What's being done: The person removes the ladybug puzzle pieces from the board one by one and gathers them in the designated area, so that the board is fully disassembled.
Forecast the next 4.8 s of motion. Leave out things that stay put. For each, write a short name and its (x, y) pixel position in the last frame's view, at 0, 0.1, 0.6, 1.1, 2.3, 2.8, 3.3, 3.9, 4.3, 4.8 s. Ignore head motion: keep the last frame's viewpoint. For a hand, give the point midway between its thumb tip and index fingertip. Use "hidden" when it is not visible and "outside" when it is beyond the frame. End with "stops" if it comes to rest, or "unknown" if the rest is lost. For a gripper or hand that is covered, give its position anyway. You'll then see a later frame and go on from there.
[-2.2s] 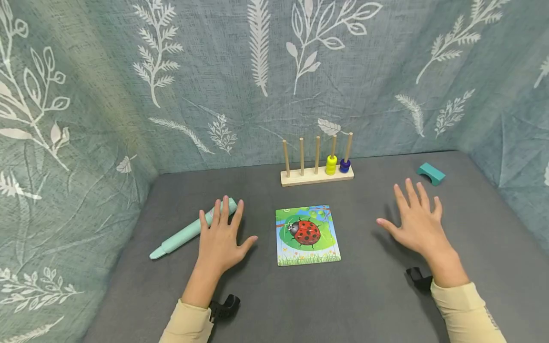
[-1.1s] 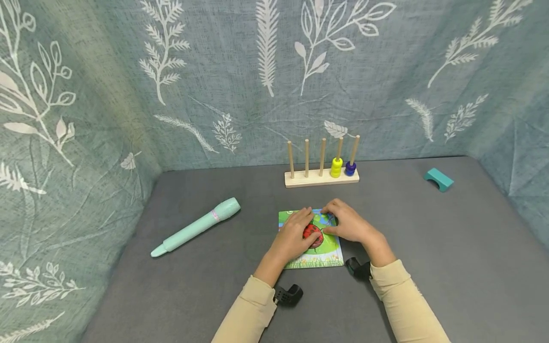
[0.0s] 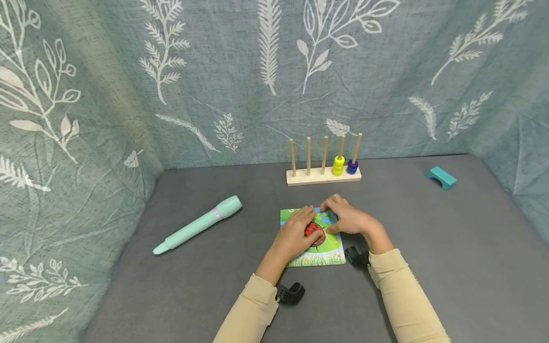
blue and green corner puzzle piece: (328, 217) (327, 218) (325, 220) (326, 219) (343, 212) (385, 207) (417, 207) stops
right hand: (312, 220) (312, 220) (311, 222) (313, 220) (332, 209) (372, 205) (402, 204) (407, 205) (408, 204) (405, 198)

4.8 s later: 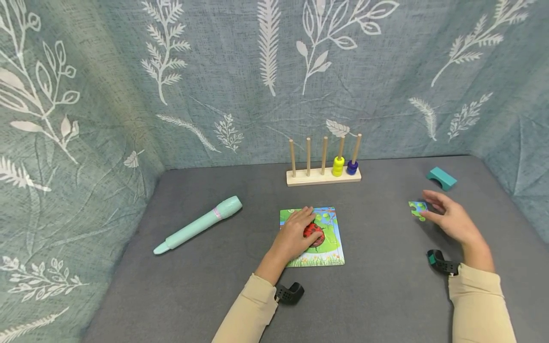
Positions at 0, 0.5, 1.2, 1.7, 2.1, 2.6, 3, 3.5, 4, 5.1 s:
blue, green and red edge puzzle piece: (309, 215) (309, 215) (309, 215) (309, 215) (306, 215) (307, 215) (308, 215) (310, 213) (321, 211) (385, 207)
left hand: (307, 222) (303, 222) (284, 224) unknown
right hand: (405, 199) (370, 199) (312, 212) (301, 218) (299, 218) (299, 218) (299, 216) (302, 213) (313, 210) (374, 205)

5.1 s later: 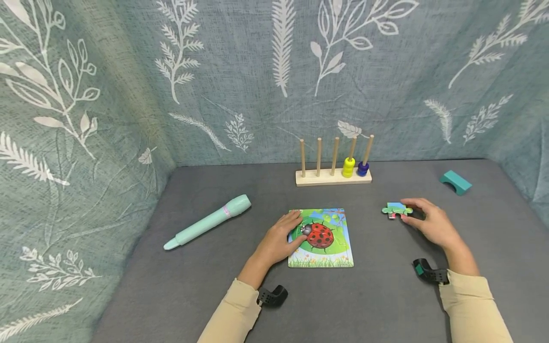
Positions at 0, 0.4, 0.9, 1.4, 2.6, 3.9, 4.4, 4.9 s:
right hand: (385, 208) (389, 209) (389, 210) (390, 208) (332, 216) (292, 219) stops

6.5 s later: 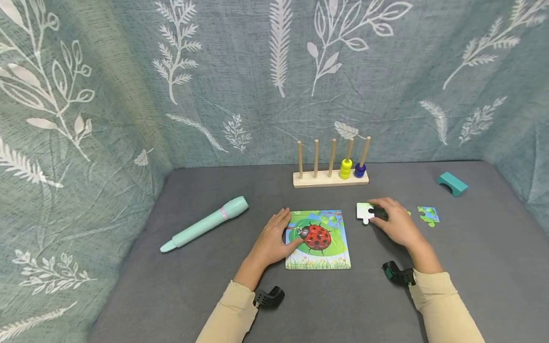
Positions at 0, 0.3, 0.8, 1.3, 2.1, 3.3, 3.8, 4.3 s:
right hand: (356, 208) (358, 209) (358, 209) (356, 207) (322, 234) (323, 234) (325, 230) (331, 226)

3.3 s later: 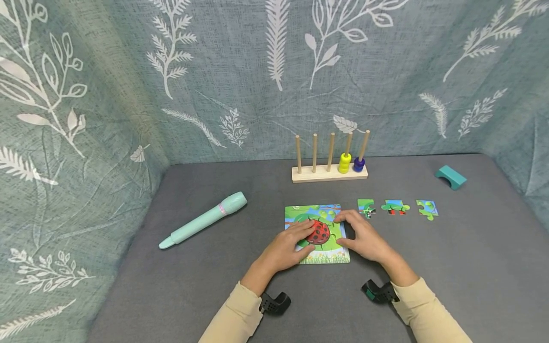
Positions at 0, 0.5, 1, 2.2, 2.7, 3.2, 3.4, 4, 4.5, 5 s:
red and green edge puzzle piece: (333, 231) (333, 229) (337, 226) (433, 228) stops
right hand: (322, 229) (324, 226) (330, 222) (419, 224) (421, 227) (422, 224) (423, 224) (408, 221) (365, 221) (317, 228)

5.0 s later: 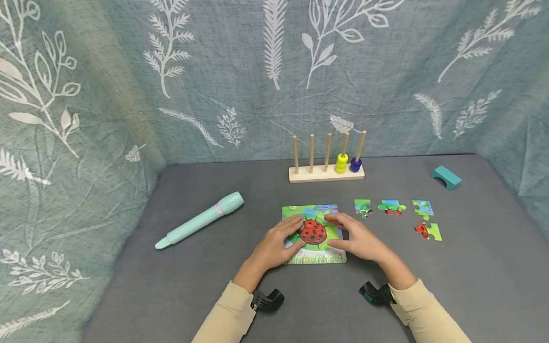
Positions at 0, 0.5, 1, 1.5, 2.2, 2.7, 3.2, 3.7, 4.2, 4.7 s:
red black-spotted puzzle piece: (312, 232) (312, 232) (313, 230) (313, 229) (321, 223) (360, 220) (393, 222) (397, 224) stops
right hand: (314, 228) (303, 232) (303, 232) (303, 229) (313, 221) (351, 217) (381, 220) (386, 223) (387, 223) (385, 218)

